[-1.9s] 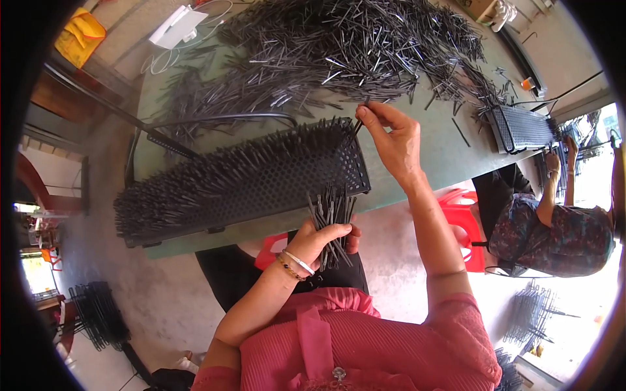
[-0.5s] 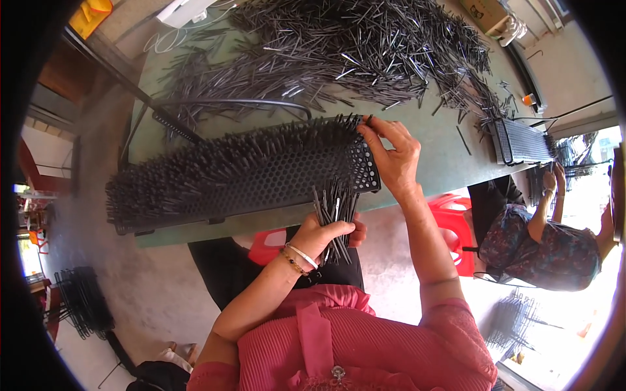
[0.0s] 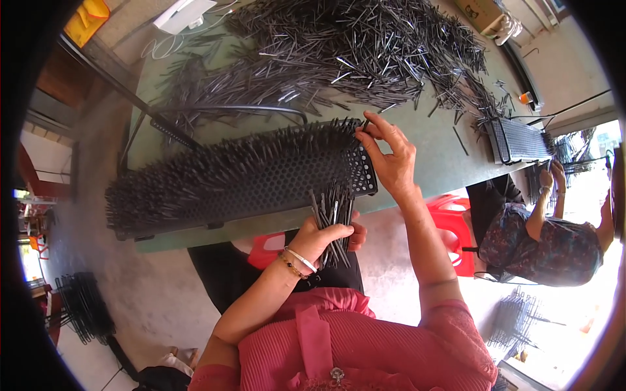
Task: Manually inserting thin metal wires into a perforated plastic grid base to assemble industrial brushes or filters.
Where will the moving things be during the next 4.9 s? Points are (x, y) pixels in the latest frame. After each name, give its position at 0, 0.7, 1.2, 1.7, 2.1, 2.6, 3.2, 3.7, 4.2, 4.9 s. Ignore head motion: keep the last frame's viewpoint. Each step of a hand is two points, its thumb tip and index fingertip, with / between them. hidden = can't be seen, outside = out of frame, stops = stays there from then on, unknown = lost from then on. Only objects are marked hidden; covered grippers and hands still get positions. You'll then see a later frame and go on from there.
bundle of thin dark wires: (333, 220) (332, 219) (320, 221) (292, 233) (278, 232) (275, 228) (271, 227) (275, 231) stops
few thin dark wires: hidden hidden hidden hidden (289, 189) (287, 201) (298, 205) (285, 126) (273, 137) (262, 144)
left hand: (348, 229)/(356, 217) (347, 228)/(354, 221) (336, 228)/(345, 221) (308, 241)/(314, 229) (293, 234)/(301, 225) (280, 223)/(292, 219) (282, 222)/(292, 217) (287, 227)/(293, 218) (289, 230)/(295, 218) (293, 235)/(297, 219)
right hand: (363, 136)/(368, 112) (361, 139)/(362, 129) (337, 187)/(338, 190) (302, 197)/(301, 197) (291, 160)/(287, 161) (288, 184)/(285, 182) (295, 185)/(292, 173) (291, 126)/(292, 112) (279, 134)/(276, 122) (271, 149)/(266, 136)

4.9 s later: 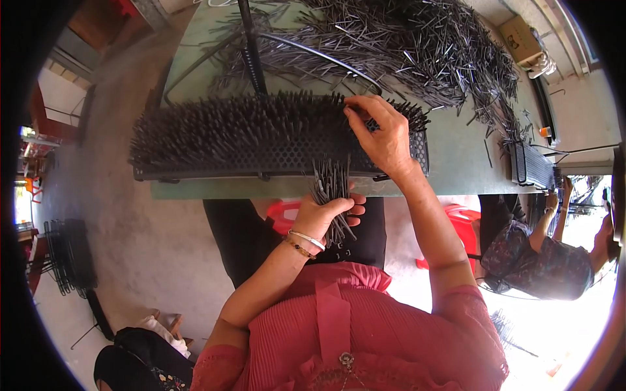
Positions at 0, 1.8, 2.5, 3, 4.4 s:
right hand: (352, 112)/(352, 100) (401, 104)/(397, 102) (371, 109)/(376, 103) (361, 114)/(365, 104) (365, 118)/(372, 111)

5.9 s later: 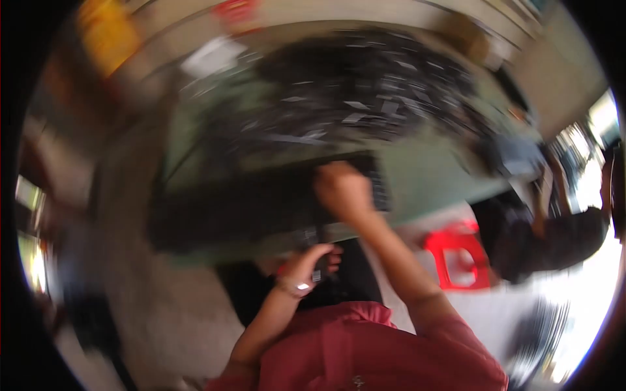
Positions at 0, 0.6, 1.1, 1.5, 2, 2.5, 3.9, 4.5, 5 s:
bundle of thin dark wires: (317, 244) (292, 246) (283, 244) (280, 242) (296, 246) (297, 252) (304, 240) stops
left hand: (326, 245)/(332, 243) (304, 252)/(313, 244) (299, 247)/(306, 245) (297, 244)/(302, 243) (313, 245)/(318, 243) (313, 254)/(317, 251) (315, 242)/(320, 234) (319, 240)/(322, 236) (319, 240)/(323, 240)
right hand: (323, 178)/(323, 173) (303, 219)/(299, 215) (294, 221)/(294, 226) (292, 221)/(292, 225) (322, 213)/(317, 211) (312, 226)/(311, 221) (324, 159)/(327, 152) (322, 166)/(329, 159) (319, 169)/(325, 160)

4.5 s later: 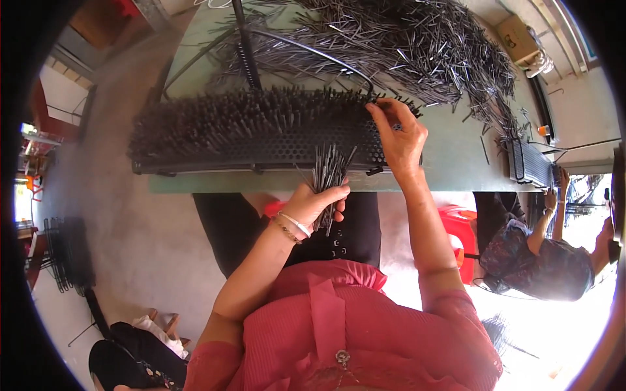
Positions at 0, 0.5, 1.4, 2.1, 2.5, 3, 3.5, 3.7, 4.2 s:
thin dark wire: hidden hidden hidden hidden (365, 175) (383, 103) stops
left hand: (346, 188)/(348, 185) (345, 188)/(347, 189) (347, 192)/(352, 187) (345, 189)/(352, 184) (353, 190)/(361, 189) stops
right hand: (372, 108)/(381, 103) (367, 109)/(377, 102) (369, 112)/(372, 102) (363, 141)/(367, 142) (376, 154)/(368, 158) (392, 106)/(390, 99) stops

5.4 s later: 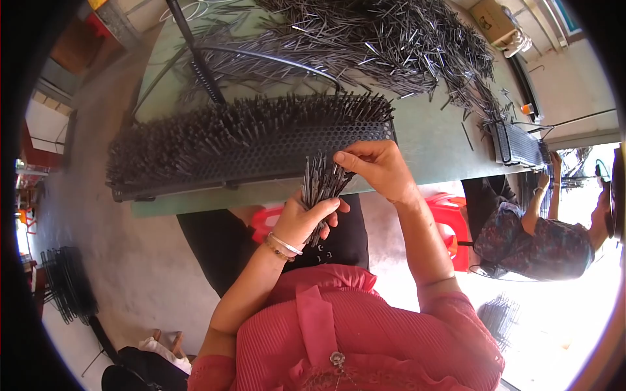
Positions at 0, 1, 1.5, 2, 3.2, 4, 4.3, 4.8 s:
left hand: (337, 200)/(341, 200) (337, 193)/(343, 193) (337, 192)/(342, 189) (338, 194)/(342, 193) (335, 194)/(341, 193) (338, 196)/(347, 193) (342, 200)/(350, 195) (342, 188)/(347, 188)
right hand: (339, 158)/(340, 160) (383, 103)/(385, 98) (385, 107)/(387, 101) (364, 113)/(365, 106) (363, 115)/(368, 109) (349, 164)/(343, 168) (355, 163)/(353, 169) (398, 106)/(395, 102)

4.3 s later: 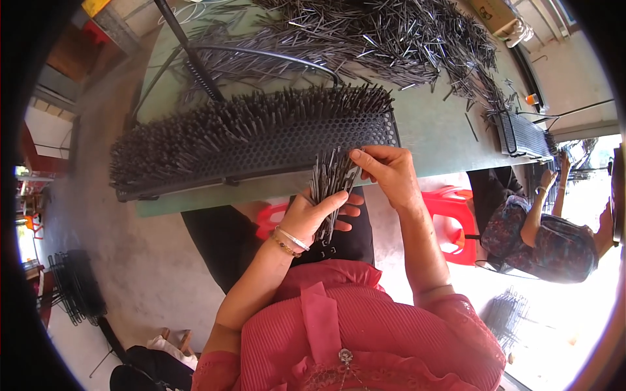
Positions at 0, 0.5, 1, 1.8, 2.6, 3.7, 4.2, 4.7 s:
left hand: (343, 192)/(351, 187) (342, 180)/(348, 180) (351, 192)/(337, 199) (343, 191)/(334, 200) (351, 199)/(338, 189) (336, 185)/(341, 184) stops
right hand: (355, 154)/(354, 161) (396, 95)/(393, 91) (383, 97)/(382, 92) (373, 103)/(373, 92) (328, 170)/(334, 154) (399, 96)/(402, 90) (390, 104)/(392, 98) (391, 108)/(393, 99)

